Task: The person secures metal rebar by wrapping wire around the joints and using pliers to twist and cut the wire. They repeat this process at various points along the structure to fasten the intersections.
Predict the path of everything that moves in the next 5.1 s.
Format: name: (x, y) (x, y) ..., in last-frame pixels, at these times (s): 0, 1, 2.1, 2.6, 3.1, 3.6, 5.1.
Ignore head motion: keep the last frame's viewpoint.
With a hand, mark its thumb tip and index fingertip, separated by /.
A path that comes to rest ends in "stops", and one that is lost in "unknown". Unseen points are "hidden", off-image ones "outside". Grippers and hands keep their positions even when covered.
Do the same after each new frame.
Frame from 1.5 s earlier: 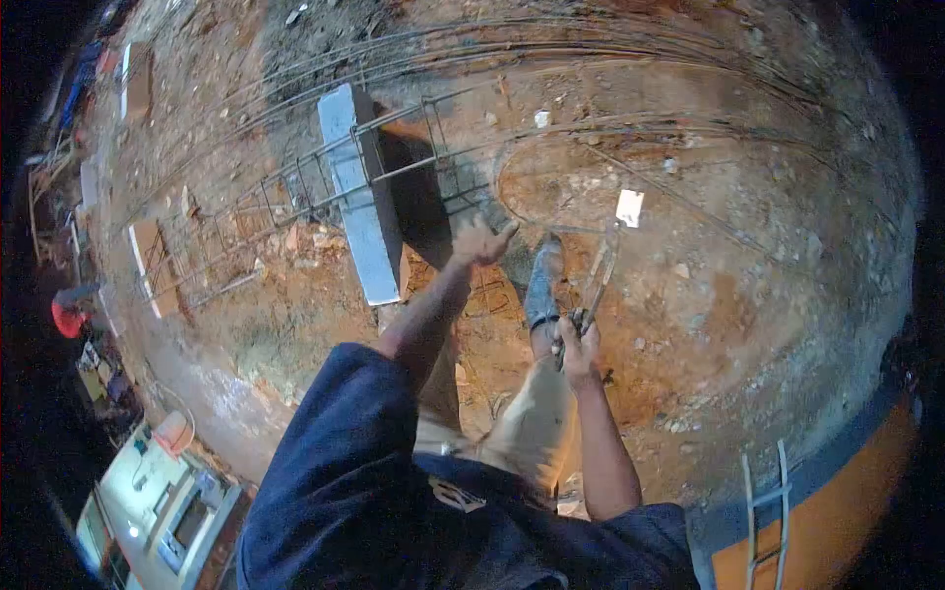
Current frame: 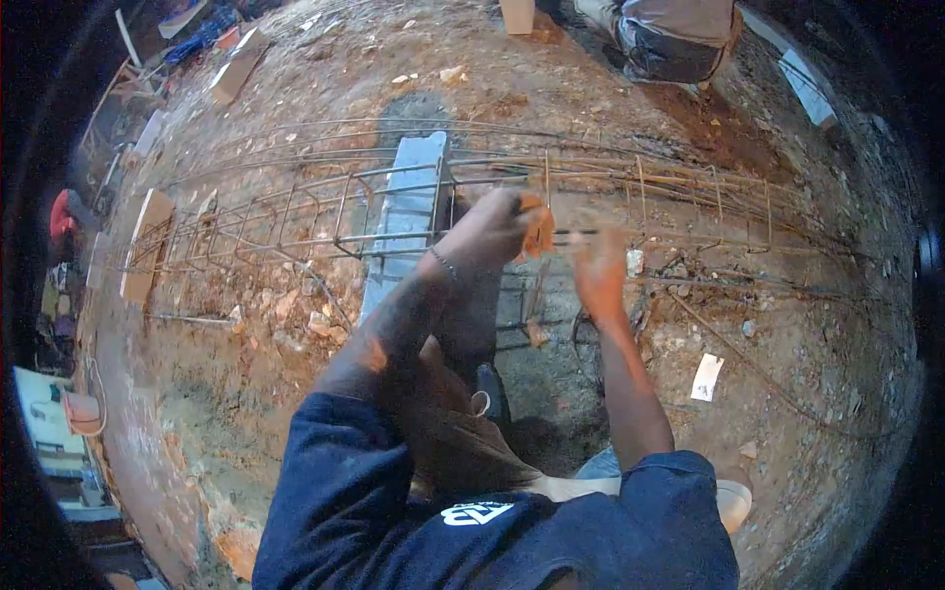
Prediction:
long rusty pliers: (644, 317) (644, 317) (644, 317) (644, 317) (642, 324) (661, 327) (604, 323)
left hand: (551, 212)/(546, 230) (558, 223)/(553, 210) (568, 234)/(559, 225) (633, 249)/(633, 260) (644, 263)/(644, 264) (624, 253)/(625, 251) (558, 293)/(557, 282)
right hand: (563, 240)/(576, 217) (555, 243)/(551, 239) (605, 285)/(605, 281) (626, 329)/(653, 322) (614, 349)/(632, 346) (661, 332)/(668, 332) (669, 373)/(670, 359)

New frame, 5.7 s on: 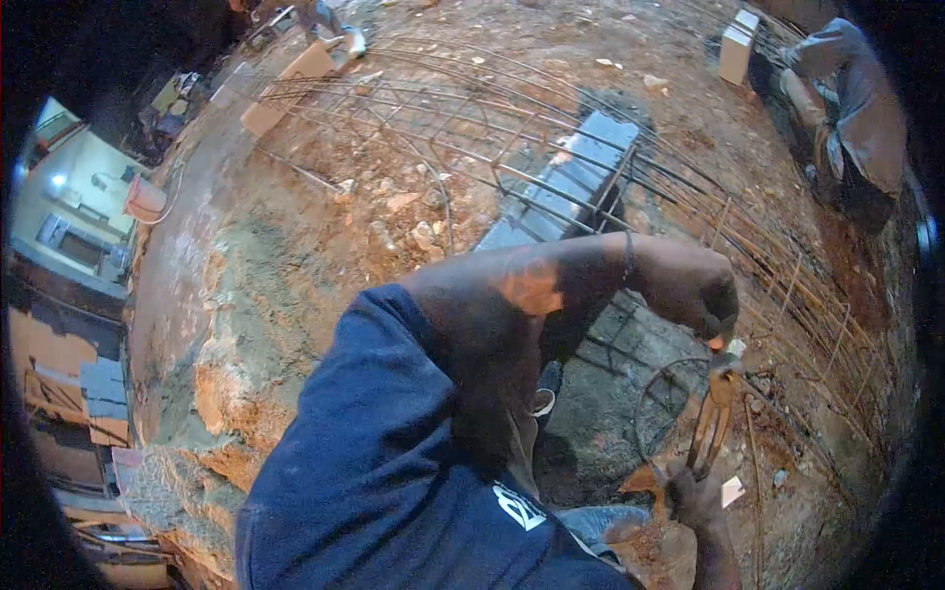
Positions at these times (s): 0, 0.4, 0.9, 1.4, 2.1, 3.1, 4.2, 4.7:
long rusty pliers: (715, 413) (729, 408) (722, 392) (725, 405) (730, 414) (727, 402) hidden (726, 462)
left hand: (713, 345)/(710, 340) (728, 332)/(728, 334) (706, 327)/(693, 320) (699, 337)/(697, 335) (707, 343)/(707, 341) (703, 314)/(700, 306) (700, 316)/(704, 311) (741, 301)/(742, 296)
right hand: (676, 466)/(686, 465) (701, 448)/(700, 456) (701, 442)/(718, 424) (710, 436)/(720, 429) (700, 460)/(705, 461) (711, 439)/(717, 441) (730, 427)/(746, 410) (688, 449)/(691, 447)

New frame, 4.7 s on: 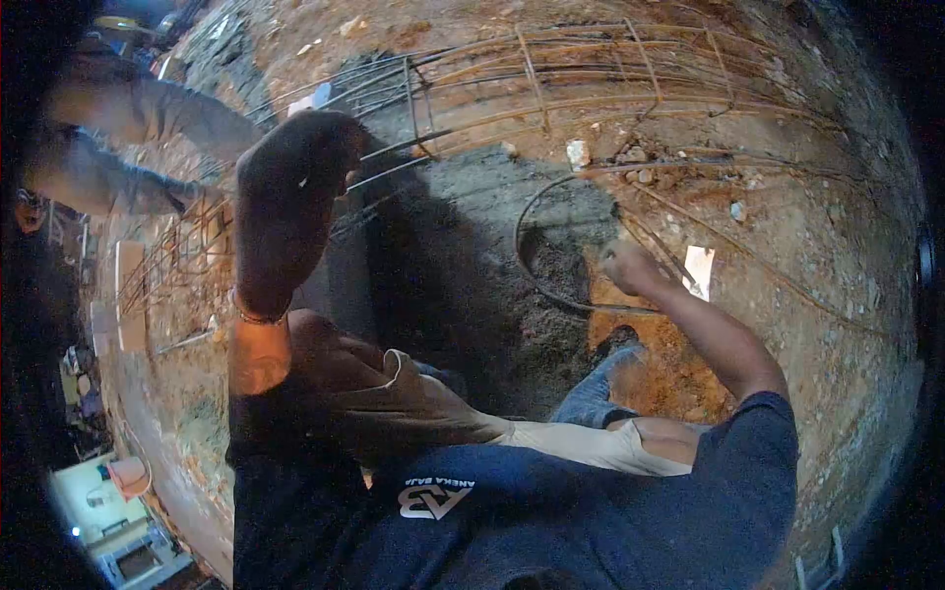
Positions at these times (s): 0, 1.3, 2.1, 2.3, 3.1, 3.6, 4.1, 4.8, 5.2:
bundle of dark wire loops: hidden hidden (547, 303) (544, 304) (356, 226) (260, 189) (281, 240) (295, 256) (305, 267)
left hand: (351, 156)/(357, 148) (413, 210)/(420, 184) (459, 281)/(458, 268) (454, 274)/(448, 267) (499, 366)/(482, 342) (432, 384)/(447, 346) (456, 379)/(479, 344) (308, 132)/(307, 128) (428, 179)/(427, 165)
right hand: (605, 270)/(609, 265) (549, 302)/(539, 258) (552, 287)/(548, 259) (546, 286)/(540, 256) (357, 316)/(330, 294) (268, 241)/(257, 216) (523, 383)/(513, 368) (403, 344)/(365, 325) (474, 181)/(467, 154)

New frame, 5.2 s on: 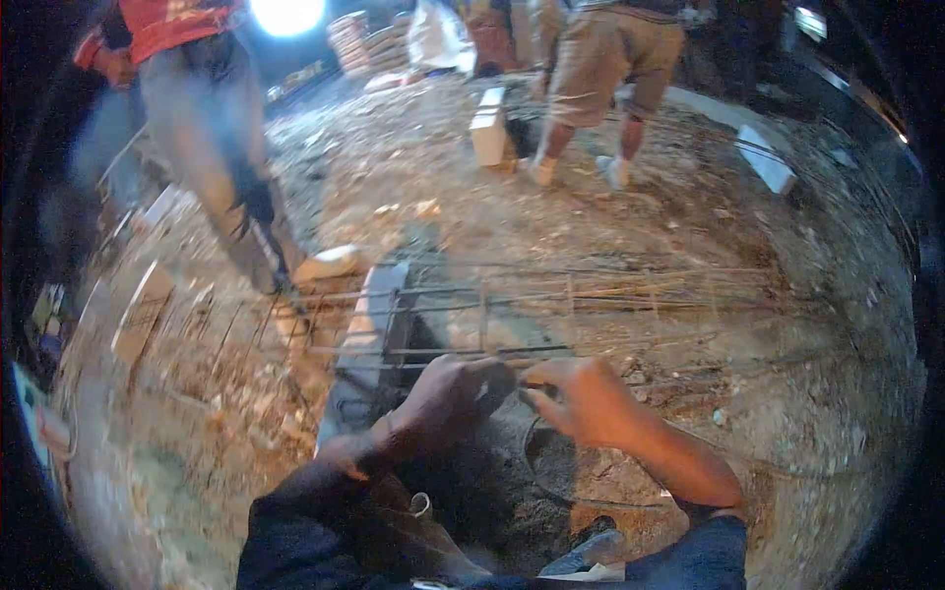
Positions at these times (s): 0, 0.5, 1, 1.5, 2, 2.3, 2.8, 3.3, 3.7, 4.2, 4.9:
short piece of thin tie wire: (518, 381) (511, 380) (471, 337) (433, 293) (466, 308) (466, 315) (454, 325) (464, 324) (495, 381) (493, 342) (451, 336)
left hand: (503, 391)/(503, 381) (494, 389)/(495, 378) (548, 370)/(545, 371) (432, 311)/(431, 308) (455, 324)/(458, 329) (454, 332)/(458, 333) (449, 335)/(451, 335) (450, 327)/(447, 321) (478, 387)/(473, 392) (482, 365)/(479, 361) (444, 304)/(455, 303)
right hand: (530, 398)/(528, 380) (518, 391)/(522, 385) (400, 178)/(387, 162) (453, 295)/(445, 276) (490, 320)/(485, 303) (488, 323)/(487, 306) (477, 338)/(472, 326) (480, 324)/(484, 321) (504, 390)/(503, 388) (503, 362)/(511, 352) (461, 376)/(451, 352)

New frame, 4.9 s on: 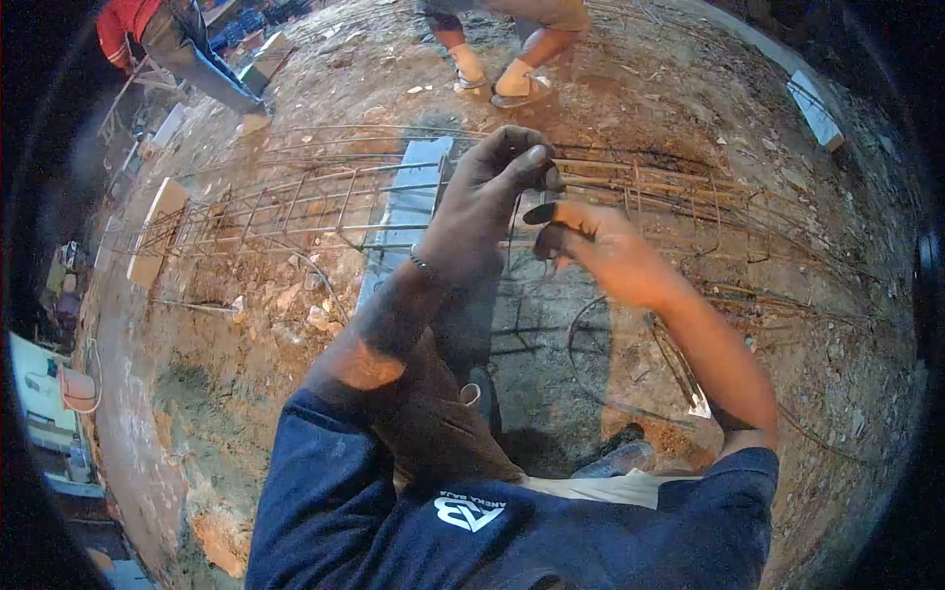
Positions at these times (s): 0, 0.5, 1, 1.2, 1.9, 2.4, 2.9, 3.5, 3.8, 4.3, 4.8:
short piece of thin tie wire: (543, 195) (597, 226) (644, 174) (632, 171) (658, 135) (589, 297) (549, 235) (544, 242) (543, 235) stops
left hand: (544, 153)/(553, 155) (599, 202)/(604, 197) (537, 141)/(595, 168) (568, 153)/(618, 168) (591, 178)/(597, 227) (561, 343)/(562, 326) (546, 217)/(546, 198) (536, 242)/(540, 231) (541, 236)/(536, 221) (529, 239)/(521, 228) (523, 236)/(526, 233)
right hand: (551, 243)/(534, 217) (577, 270)/(574, 275) (707, 163)/(686, 156) (688, 171)/(672, 164) (711, 130)/(689, 133) (607, 266)/(598, 270) (553, 245)/(552, 248) (541, 238)/(547, 234) (544, 237)/(549, 235) (543, 237)/(551, 234) (554, 234)/(551, 239)

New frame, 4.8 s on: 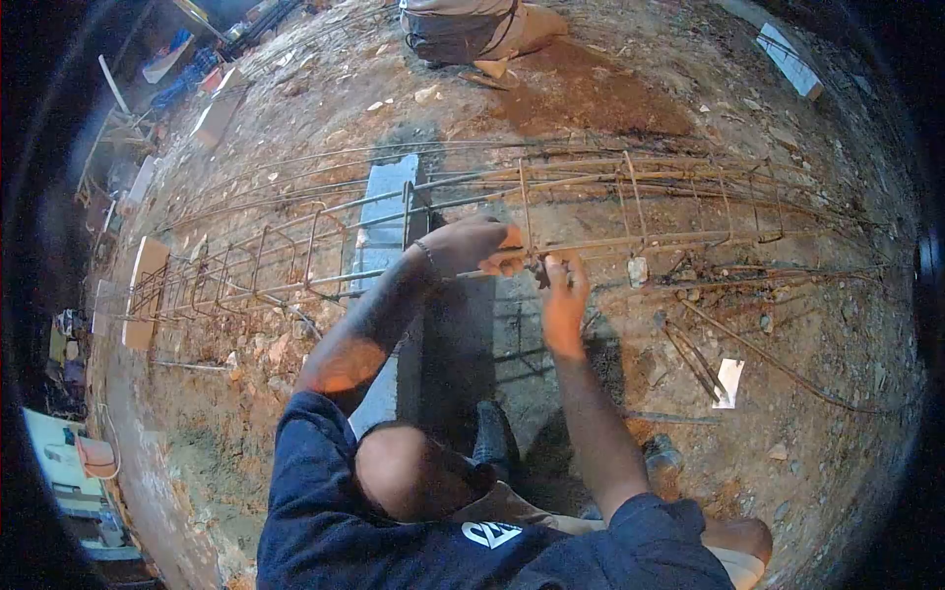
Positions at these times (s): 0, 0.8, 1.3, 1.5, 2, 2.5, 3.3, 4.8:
left hand: (510, 263)/(513, 259) (521, 247)/(516, 246) (517, 250)/(516, 240) (521, 253)/(520, 245) (516, 243)/(513, 236) (522, 237)/(513, 237) (519, 251)/(519, 247) (516, 229)/(516, 237)
right hand: (545, 257)/(542, 261) (536, 250)/(538, 262) (540, 277)/(544, 264) (539, 282)/(540, 263) (539, 256)/(541, 262) (535, 237)/(532, 249) (537, 264)/(550, 266) (689, 376)/(701, 360)

